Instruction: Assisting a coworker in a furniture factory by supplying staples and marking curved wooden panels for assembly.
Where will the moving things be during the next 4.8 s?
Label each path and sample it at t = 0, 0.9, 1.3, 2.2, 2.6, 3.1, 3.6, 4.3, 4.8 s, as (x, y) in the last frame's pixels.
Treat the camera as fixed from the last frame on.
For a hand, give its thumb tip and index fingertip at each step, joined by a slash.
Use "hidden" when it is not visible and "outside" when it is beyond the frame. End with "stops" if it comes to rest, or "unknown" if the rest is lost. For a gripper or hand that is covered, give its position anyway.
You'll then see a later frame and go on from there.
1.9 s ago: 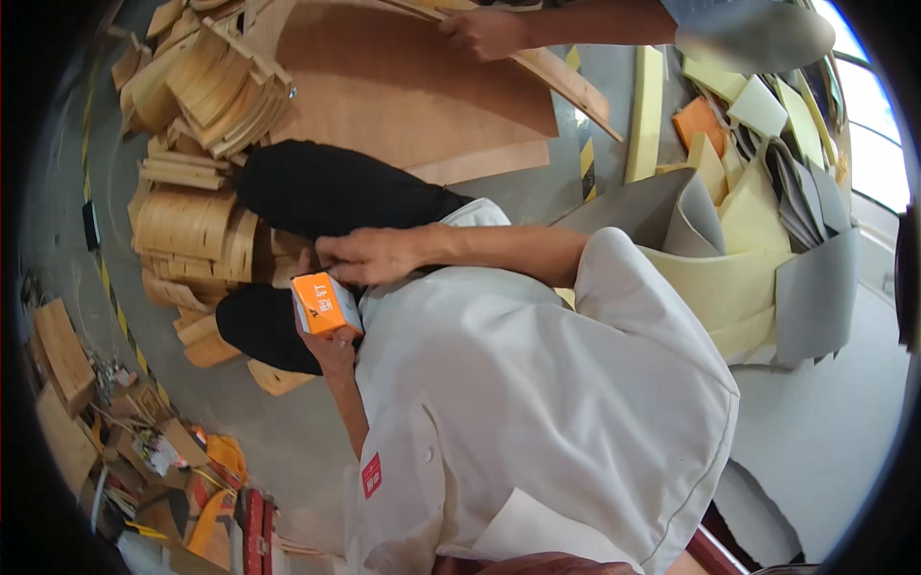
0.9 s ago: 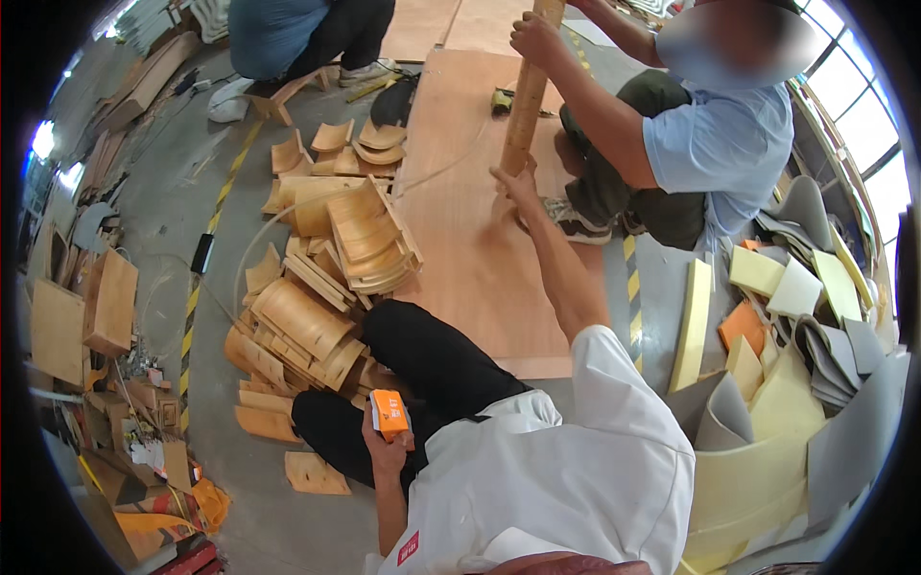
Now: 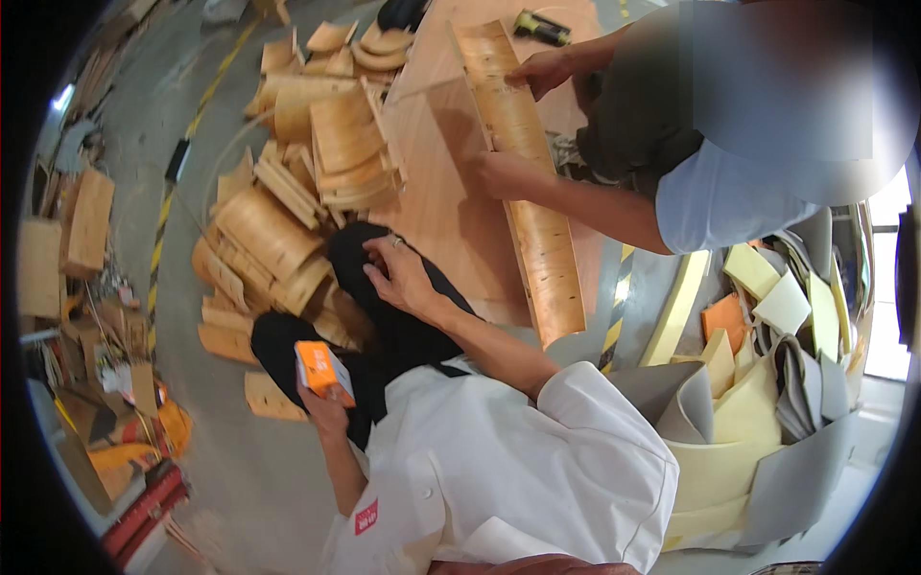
orange staple box: (321, 369) (297, 392) (289, 399) (302, 420) (304, 418) (303, 418) (303, 417) (302, 407) (300, 401)
black marker pen: hidden (306, 374) (304, 384) hidden hidden hidden hidden (318, 398) hidden
left hand: (334, 379)/(301, 363) (307, 386)/(282, 380) (301, 391)/(276, 390) (309, 418)/(293, 418) (311, 415)/(291, 416) (311, 413)/(290, 415) (310, 413)/(290, 414) (309, 403)/(287, 399) (308, 396)/(286, 395)

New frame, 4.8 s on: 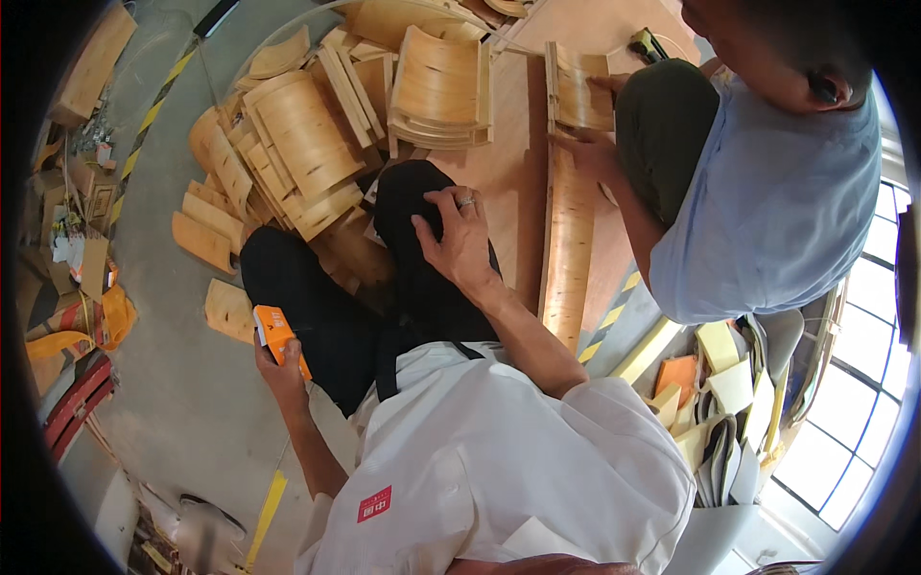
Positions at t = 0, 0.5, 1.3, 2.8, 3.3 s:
long curved wooden panel: (571, 218) (571, 218) (571, 218) (562, 248) (564, 212)
left hand: (291, 337)/(262, 326) (284, 340)/(261, 327) (278, 342)/(258, 332) (263, 334)/(255, 316) (277, 340)/(262, 327)
right hand: (423, 218)/(433, 196) (422, 223)/(431, 202) (421, 224)/(430, 203) (537, 341)/(548, 341) (533, 333)/(541, 339)

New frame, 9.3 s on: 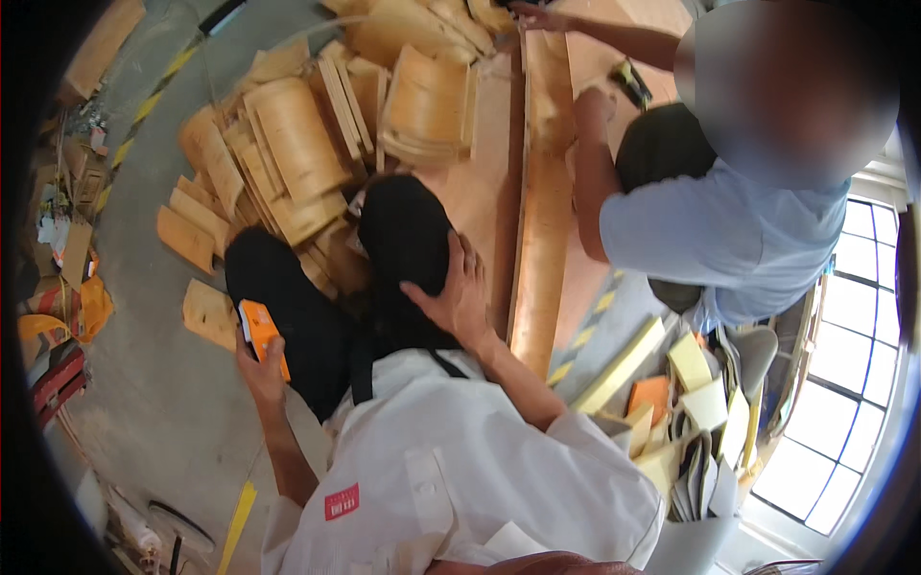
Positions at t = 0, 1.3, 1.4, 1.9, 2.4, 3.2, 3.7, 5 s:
orange staple box: (260, 333) (265, 324) (261, 324) (256, 311) (253, 321) (254, 320) (254, 322) (252, 328)
long curved wooden panel: (544, 226) (544, 226) (544, 226) (541, 220) (548, 210) (559, 194) (559, 194) (536, 201)
left hand: (274, 334)/(248, 328) (276, 321)/(251, 306) (275, 325)/(250, 306) (268, 312)/(260, 294) (261, 317)/(249, 303) (262, 313)/(251, 301) (259, 316)/(252, 305) (260, 324)/(249, 312)
right hand: (408, 287)/(458, 235) (423, 275)/(465, 231) (441, 266)/(467, 234) (551, 310)/(577, 306) (535, 307)/(543, 281) (388, 211)/(393, 163) (385, 229)/(423, 186) (533, 301)/(543, 301)

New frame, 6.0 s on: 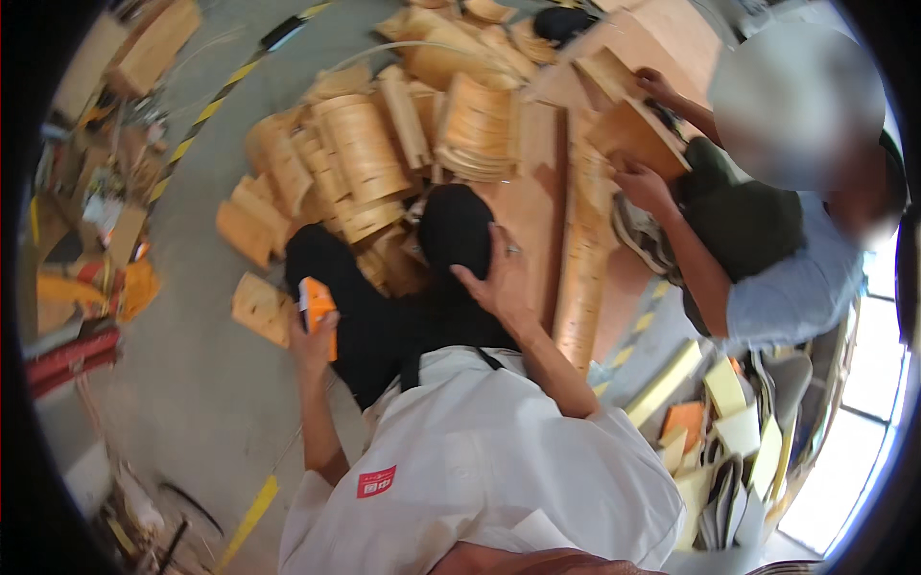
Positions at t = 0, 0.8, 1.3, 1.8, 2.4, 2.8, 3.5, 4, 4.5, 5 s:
orange staple box: (318, 310) (312, 314) (402, 309) (419, 319) (454, 319) (447, 329) stops
left hand: (331, 313)/(303, 303) (327, 315)/(304, 302) (430, 333)/(400, 299) (438, 334)/(409, 304) (471, 341)/(435, 307) (468, 351)/(445, 317) stops
right hand: (459, 267)/(499, 225) (456, 261)/(491, 222) (443, 278)/(400, 274) (421, 330)/(421, 287) (467, 314)/(458, 285) (449, 325)/(450, 300) (464, 319)/(457, 299) (460, 322)/(473, 317) stops

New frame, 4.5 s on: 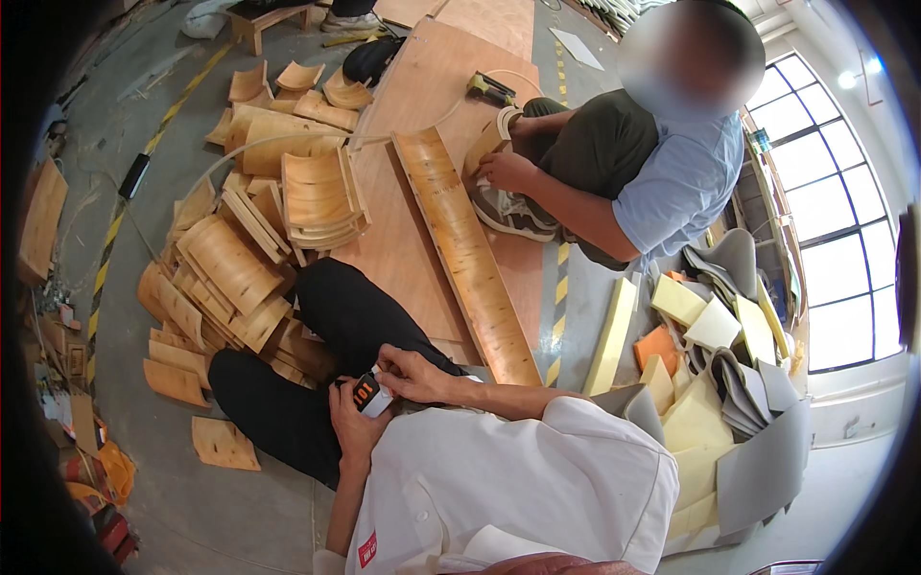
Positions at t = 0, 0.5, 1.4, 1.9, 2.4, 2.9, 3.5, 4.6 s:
orange staple box: (371, 392) (375, 394) (367, 400) (343, 404) (197, 327) (278, 417) (385, 416) (388, 412)
black marker pen: hidden hidden hidden hidden (234, 313) (304, 393) (352, 390) hidden
long curved wooden panel: (462, 250) (462, 250) (462, 258) (492, 266) (432, 328) (400, 368) (352, 370) (449, 298)
left hand: (393, 406)/(360, 384) (398, 405)/(363, 382) (391, 412)/(353, 390) (373, 426)/(328, 386) (231, 372)/(192, 310) (335, 431)/(289, 367) (417, 454)/(374, 391) (412, 445)/(382, 395)
right hand: (379, 380)/(386, 372) (381, 377)/(386, 373) (478, 268)/(496, 255) (519, 285)/(526, 294) (526, 319)/(537, 333) (442, 337)/(447, 341) (409, 348)/(421, 355) (493, 287)/(506, 294)

